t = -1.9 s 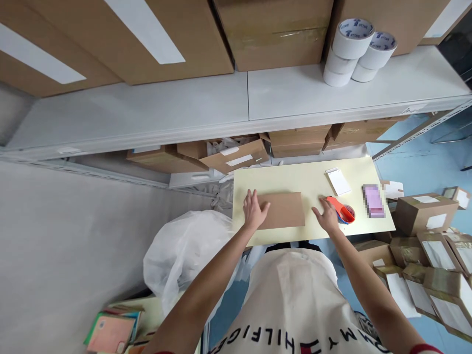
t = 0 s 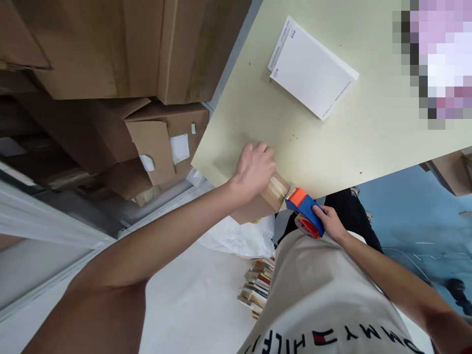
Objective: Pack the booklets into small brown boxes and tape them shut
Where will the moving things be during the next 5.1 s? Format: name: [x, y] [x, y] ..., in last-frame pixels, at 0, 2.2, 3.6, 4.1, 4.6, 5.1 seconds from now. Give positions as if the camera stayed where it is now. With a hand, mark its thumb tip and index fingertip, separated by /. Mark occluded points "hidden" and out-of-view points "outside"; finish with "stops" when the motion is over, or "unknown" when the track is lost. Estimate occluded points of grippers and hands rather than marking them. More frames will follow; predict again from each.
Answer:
small brown cardboard box: [262, 197] [220, 174] [237, 159] [219, 170] [222, 176] [221, 184]
blue and orange tape dispenser: [306, 211] [250, 153] hidden [264, 153] [241, 229] outside
left hand: [274, 169]/[270, 174] [230, 172]/[198, 143] [222, 165]/[183, 144] [229, 167]/[193, 140] [214, 168]/[182, 140] outside/[203, 349]
right hand: [312, 205]/[310, 218] [261, 158]/[244, 130] unknown

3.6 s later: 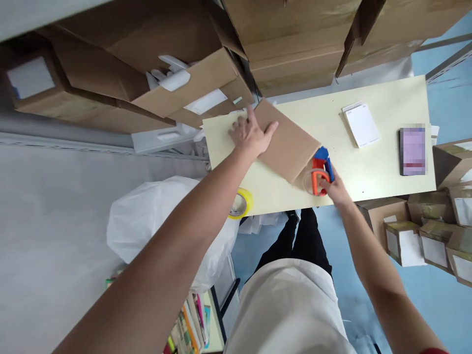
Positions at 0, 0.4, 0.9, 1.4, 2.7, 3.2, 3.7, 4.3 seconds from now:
small brown cardboard box: [284, 142] [268, 139] [268, 143] [267, 147] [267, 147] [268, 144] [284, 177] [286, 172]
blue and orange tape dispenser: hidden [318, 144] [264, 195] [332, 235] hidden hidden hidden hidden
left hand: [279, 135]/[263, 104] [295, 136]/[284, 106] [291, 128]/[275, 100] [321, 311]/[311, 232] unknown

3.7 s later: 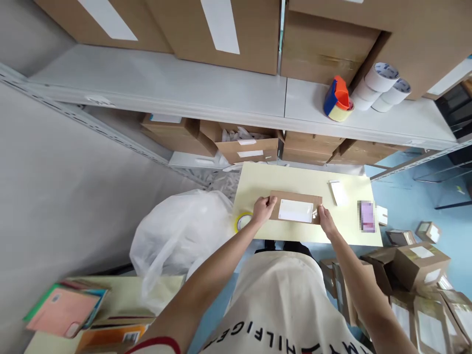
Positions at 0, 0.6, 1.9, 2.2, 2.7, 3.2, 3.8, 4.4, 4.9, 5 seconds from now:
white shipping label: hidden hidden [341, 191] [340, 189] [344, 188] [341, 178] [327, 180] [333, 176] [338, 181] [340, 183]
left hand: [274, 198]/[273, 207] [280, 202]/[279, 189] [333, 193]/[334, 192] [333, 184]/[328, 185] [341, 178]/[339, 178] [349, 184]/[336, 171] [342, 180]/[342, 187] [336, 174]/[334, 179] [343, 198]/[351, 197] [343, 211]/[348, 201]
right hand: [318, 205]/[312, 208] [320, 205]/[318, 204] [345, 196]/[342, 189] [348, 186]/[340, 179] [343, 181]/[339, 181] [351, 179]/[351, 186] [347, 182]/[345, 187] [349, 185]/[347, 180] [355, 190]/[345, 191] [350, 194]/[345, 196]

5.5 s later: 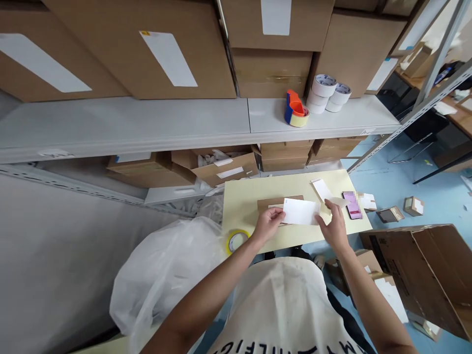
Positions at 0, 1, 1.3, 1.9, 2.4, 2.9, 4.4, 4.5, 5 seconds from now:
white shipping label: [301, 211] [286, 238] [285, 236] [286, 249] [288, 254] [286, 255] [319, 209] [320, 207] [317, 197]
white label backing paper: hidden hidden hidden hidden hidden hidden [289, 214] [283, 210] [211, 192]
left hand: [290, 213]/[287, 216] [287, 243]/[288, 245] [288, 246]/[289, 247] [286, 249]/[286, 255] [286, 253]/[288, 259] [284, 254]/[287, 260] [277, 217]/[271, 224] [268, 215]/[262, 222] [205, 188]/[201, 191]
right hand: [316, 214]/[320, 205] [288, 244]/[284, 241] [286, 247]/[283, 243] [287, 252]/[282, 247] [292, 256]/[285, 249] [286, 259]/[283, 254] [335, 209]/[333, 212] [334, 208]/[332, 211] [314, 204]/[315, 207]

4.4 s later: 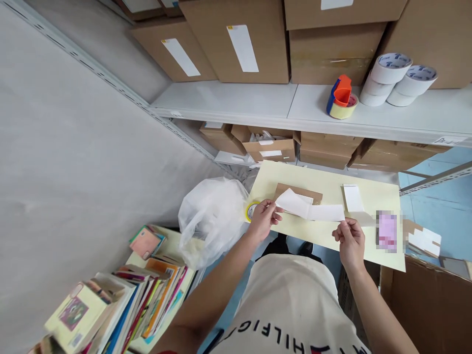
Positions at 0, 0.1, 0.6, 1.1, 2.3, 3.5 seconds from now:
white shipping label: [326, 212] [328, 211] [330, 201] [309, 207] [295, 211] [295, 202]
white label backing paper: [292, 204] [288, 198] [243, 162] hidden hidden hidden
left hand: [279, 202]/[274, 206] [271, 196]/[267, 200] [240, 158]/[237, 159] [246, 142]/[243, 138] [283, 203]/[278, 201] [288, 211]/[295, 197]
right hand: [343, 220]/[341, 223] [341, 218]/[340, 222] [321, 205]/[323, 209] [306, 214]/[309, 218] [311, 210]/[316, 216] [294, 214]/[299, 198]

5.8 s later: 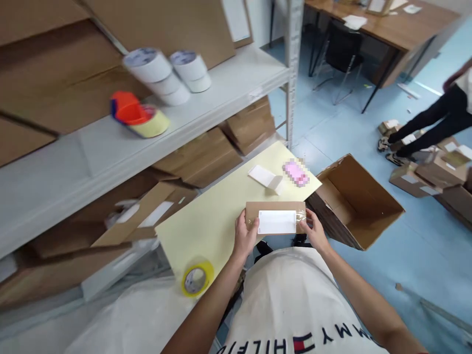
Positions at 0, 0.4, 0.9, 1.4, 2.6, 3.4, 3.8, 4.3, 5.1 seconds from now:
small brown cardboard box: [276, 217] [358, 220] [371, 216] hidden hidden hidden hidden hidden hidden
yellow tape roll: [197, 278] [197, 278] [197, 278] [197, 278] [190, 275] [183, 87] [163, 88] hidden hidden
white shipping label: [277, 222] [356, 224] [370, 216] hidden hidden hidden hidden hidden hidden
left hand: [255, 219]/[245, 207] [345, 207]/[340, 196] [351, 216]/[350, 209] [287, 224]/[284, 219] [184, 285]/[183, 284] [175, 85]/[178, 86] [171, 152]/[162, 142] outside outside
right hand: [300, 220]/[302, 208] [379, 238]/[381, 234] [371, 240]/[375, 238] [305, 218]/[303, 214] [198, 283]/[194, 265] [199, 102]/[205, 80] [189, 141]/[191, 117] outside/[110, 349] outside

